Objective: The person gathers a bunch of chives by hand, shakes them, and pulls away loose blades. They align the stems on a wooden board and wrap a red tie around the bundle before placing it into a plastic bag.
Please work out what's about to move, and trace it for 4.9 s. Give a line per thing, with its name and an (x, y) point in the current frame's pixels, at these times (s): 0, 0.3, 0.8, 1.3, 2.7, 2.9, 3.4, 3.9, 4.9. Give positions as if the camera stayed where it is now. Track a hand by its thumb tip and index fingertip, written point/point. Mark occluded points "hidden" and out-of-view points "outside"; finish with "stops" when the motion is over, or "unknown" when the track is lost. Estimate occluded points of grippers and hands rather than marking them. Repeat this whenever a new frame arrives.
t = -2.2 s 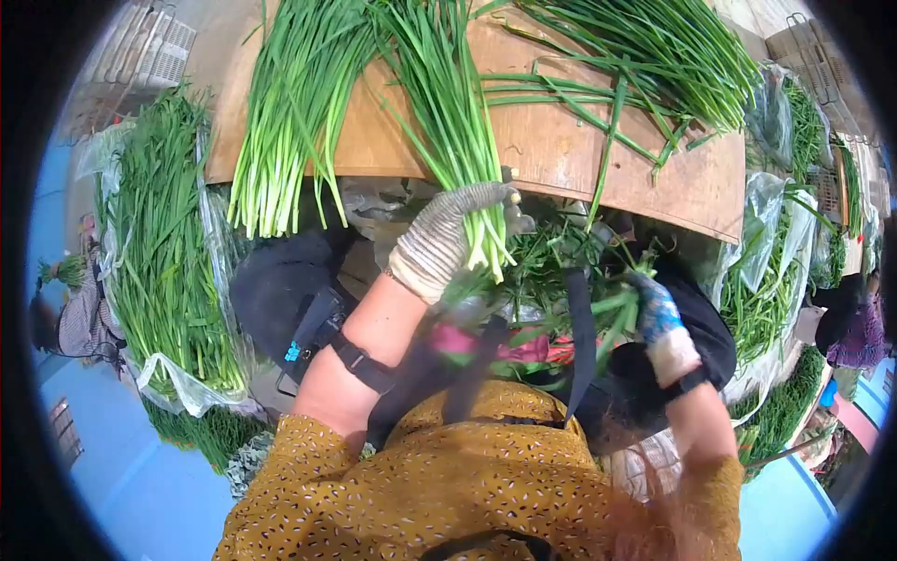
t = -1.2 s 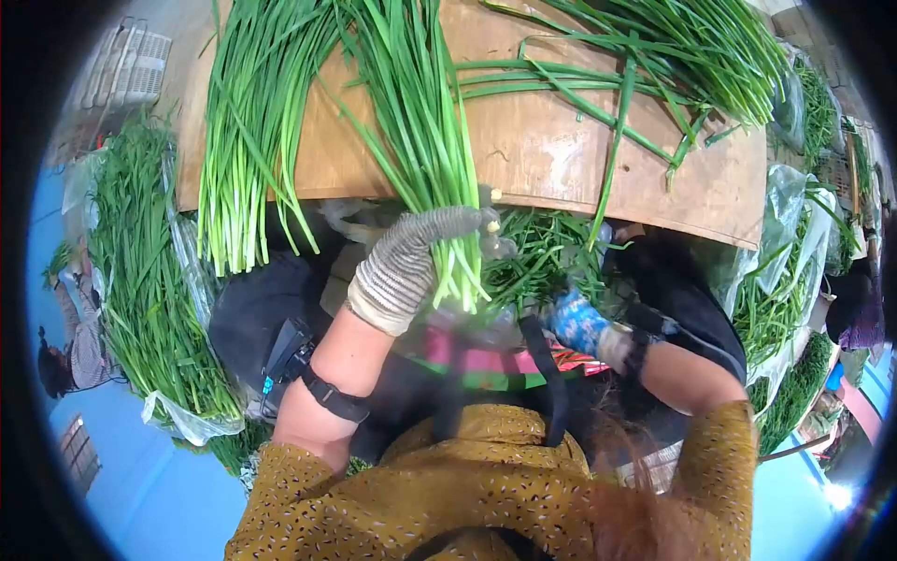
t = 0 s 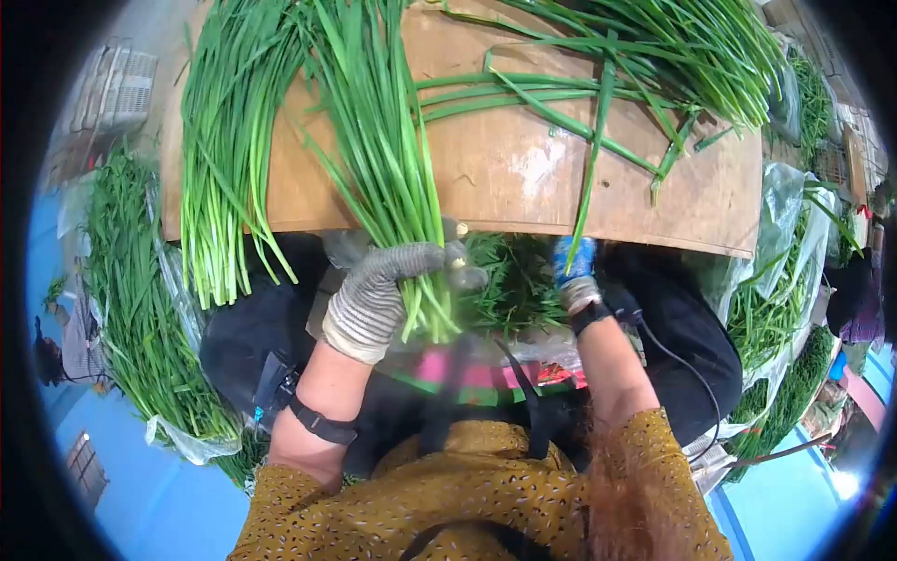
bunch of chives: (385, 161) (381, 155) (380, 162) (303, 142) (379, 118) (343, 151) (332, 176) (411, 160) (357, 177)
left hand: (434, 258)/(452, 232) (435, 259)/(454, 233) (430, 255)/(452, 228) (378, 277)/(398, 236) (484, 233)/(492, 201) (452, 255)/(462, 226) (455, 275)/(461, 238) (516, 262)/(516, 239) (440, 290)/(483, 260)
right hand: (545, 235)/(547, 233) (601, 237)/(607, 234) (638, 239)/(644, 232) (570, 280)/(578, 252) (649, 194)/(660, 153) (666, 259)/(727, 193) (595, 282)/(616, 258) (564, 302)/(572, 288) (537, 323)/(533, 321)

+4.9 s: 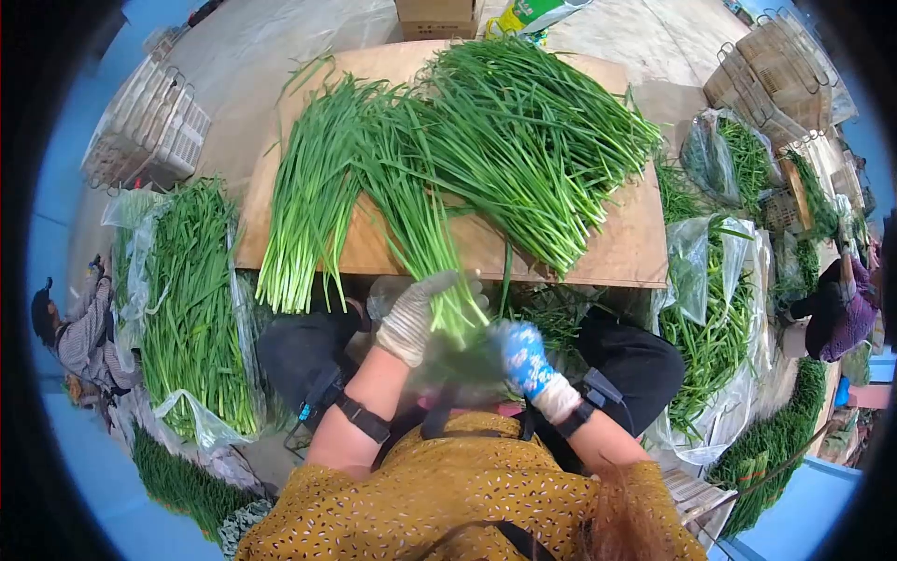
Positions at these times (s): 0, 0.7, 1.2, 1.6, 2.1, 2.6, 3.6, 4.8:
bunch of chives: (418, 227) (441, 223) (451, 224) (436, 230) (437, 231) (431, 233) (399, 233) (432, 228)
left hand: (450, 277)/(469, 275) (480, 272)/(489, 271) (482, 269)/(488, 267) (468, 283)/(473, 282) (470, 288)/(476, 284) (462, 294)/(468, 288) (409, 286)/(430, 267) (471, 278)/(469, 273)
right hand: (507, 343)/(504, 342) (510, 295)/(508, 285) (529, 388)/(527, 378) (518, 295)/(510, 293) (506, 356)/(506, 354) (497, 313)/(495, 308) (482, 368)/(485, 366) (513, 347)/(523, 333)

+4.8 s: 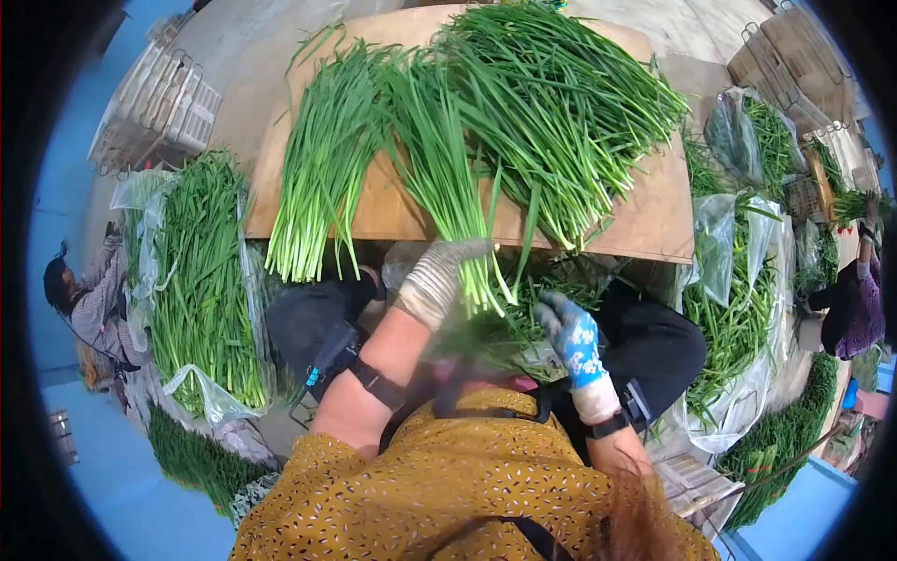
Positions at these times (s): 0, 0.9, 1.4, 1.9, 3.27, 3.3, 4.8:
bunch of chives: (448, 189) (432, 180) (459, 196) (425, 206) (331, 191) (338, 190) (422, 183)
left hand: (489, 243)/(488, 238) (488, 242)/(494, 236) (497, 256)/(503, 250) (467, 267)/(472, 265) (356, 237)/(370, 190) (368, 236)/(383, 193) (489, 252)/(502, 249)
right hand: (533, 318)/(543, 304) (555, 249)/(565, 235) (522, 281)/(522, 279) (543, 343)/(551, 337) (565, 349)/(565, 350) (560, 342)/(563, 337) (487, 286)/(509, 243)

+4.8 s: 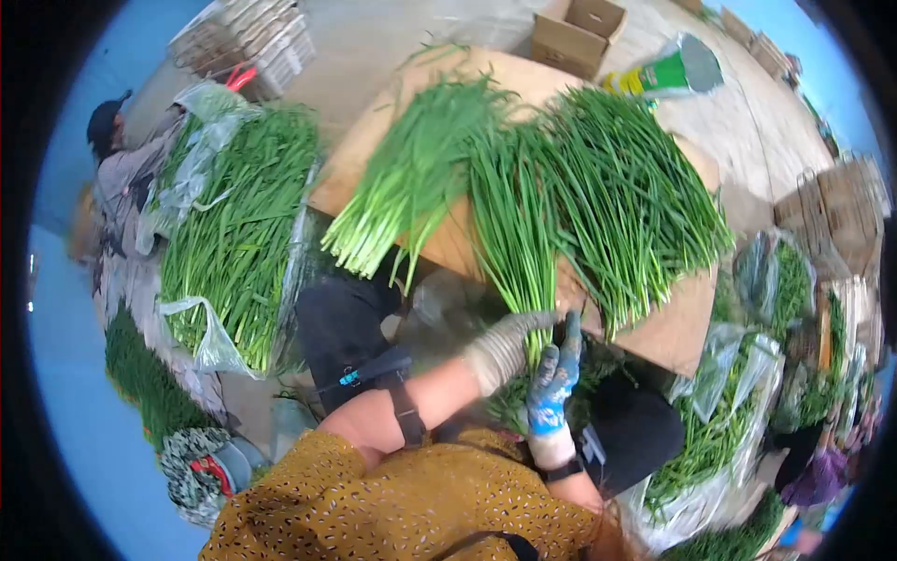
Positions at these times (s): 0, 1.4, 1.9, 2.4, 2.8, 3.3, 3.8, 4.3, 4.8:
bunch of chives: (519, 238) (393, 170) hidden hidden hidden hidden hidden hidden hidden
stack of aligned chives: (411, 175) (411, 175) (424, 165) (418, 162) (421, 157) (438, 141) (427, 161) stops
bunch of chives: hidden hidden hidden hidden (597, 233) (615, 245) (565, 245) (573, 237) (571, 248)
left hand: (554, 319)/(562, 319) (371, 174)/(360, 163) (402, 209)/(364, 162) (403, 203)/(368, 154) (402, 207)/(369, 155) (437, 213)/(395, 145) (555, 314)/(570, 322) (573, 299)/(576, 304) (568, 324)/(573, 328)
right hand: (545, 346)/(571, 317) (357, 249)/(365, 240) (413, 247)/(427, 242) (406, 211)/(408, 201) (427, 243)/(432, 229) (615, 301)/(673, 275) (552, 344)/(570, 333) (629, 291)/(625, 272) (594, 312)/(580, 306)

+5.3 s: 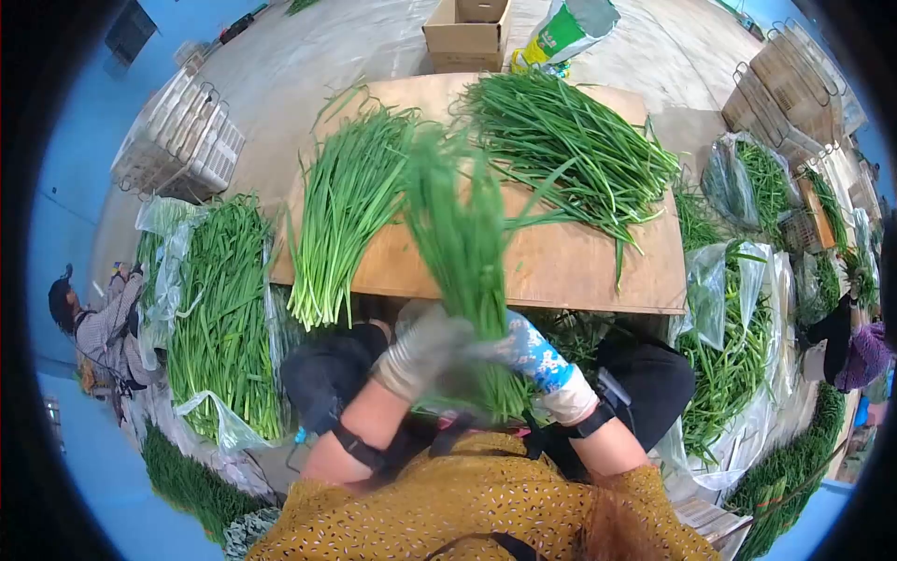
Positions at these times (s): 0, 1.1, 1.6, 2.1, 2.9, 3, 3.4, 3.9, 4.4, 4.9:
bunch of chives: (469, 273) (373, 220) (367, 257) (348, 255) (327, 259) (339, 257) (322, 260) (346, 284) (355, 288) (351, 294)
left hand: (492, 335)/(498, 297) (325, 175)/(331, 172) (308, 210)/(318, 199) (282, 223)/(293, 218) (254, 234)/(264, 224) (265, 229)/(276, 219) (246, 237)/(260, 228) (280, 238)/(291, 232) (287, 242)/(301, 238) (295, 252)/(309, 248)
right hand: (470, 344)/(469, 318) (514, 340)/(520, 336) (494, 283)/(498, 268) (565, 342)/(563, 326) (553, 351)/(554, 332) (494, 339)/(495, 296) (536, 372)/(536, 372) (459, 312)/(463, 299) (467, 321)/(469, 308) (464, 316)/(471, 313)

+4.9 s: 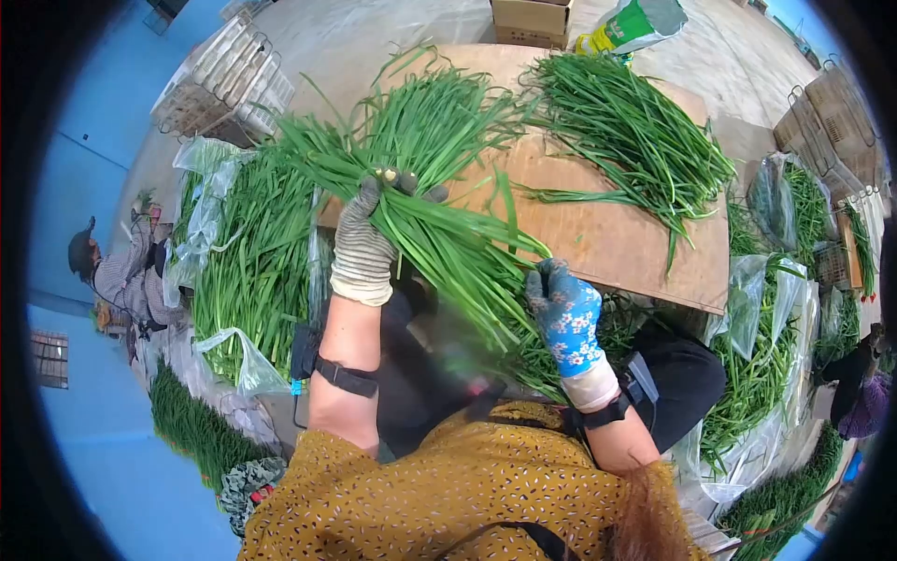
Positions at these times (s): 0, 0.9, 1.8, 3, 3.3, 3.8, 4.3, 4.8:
bunch of chives: (421, 236) (416, 242) (425, 251) (427, 251) (428, 252) (417, 243) (417, 244) (428, 253)
left hand: (374, 180)/(389, 179) (355, 188)/(368, 184) (372, 209)/(389, 197) (373, 206)/(391, 199) (375, 207)/(391, 201) (361, 200)/(381, 194) (370, 200)/(400, 188) (379, 204)/(406, 191)
right hand: (533, 274)/(541, 272) (543, 290)/(544, 280) (606, 286)/(600, 284) (544, 290)/(530, 278) (527, 306)/(515, 292) (601, 330)/(603, 319) (557, 304)/(551, 290) (558, 270)/(553, 268)

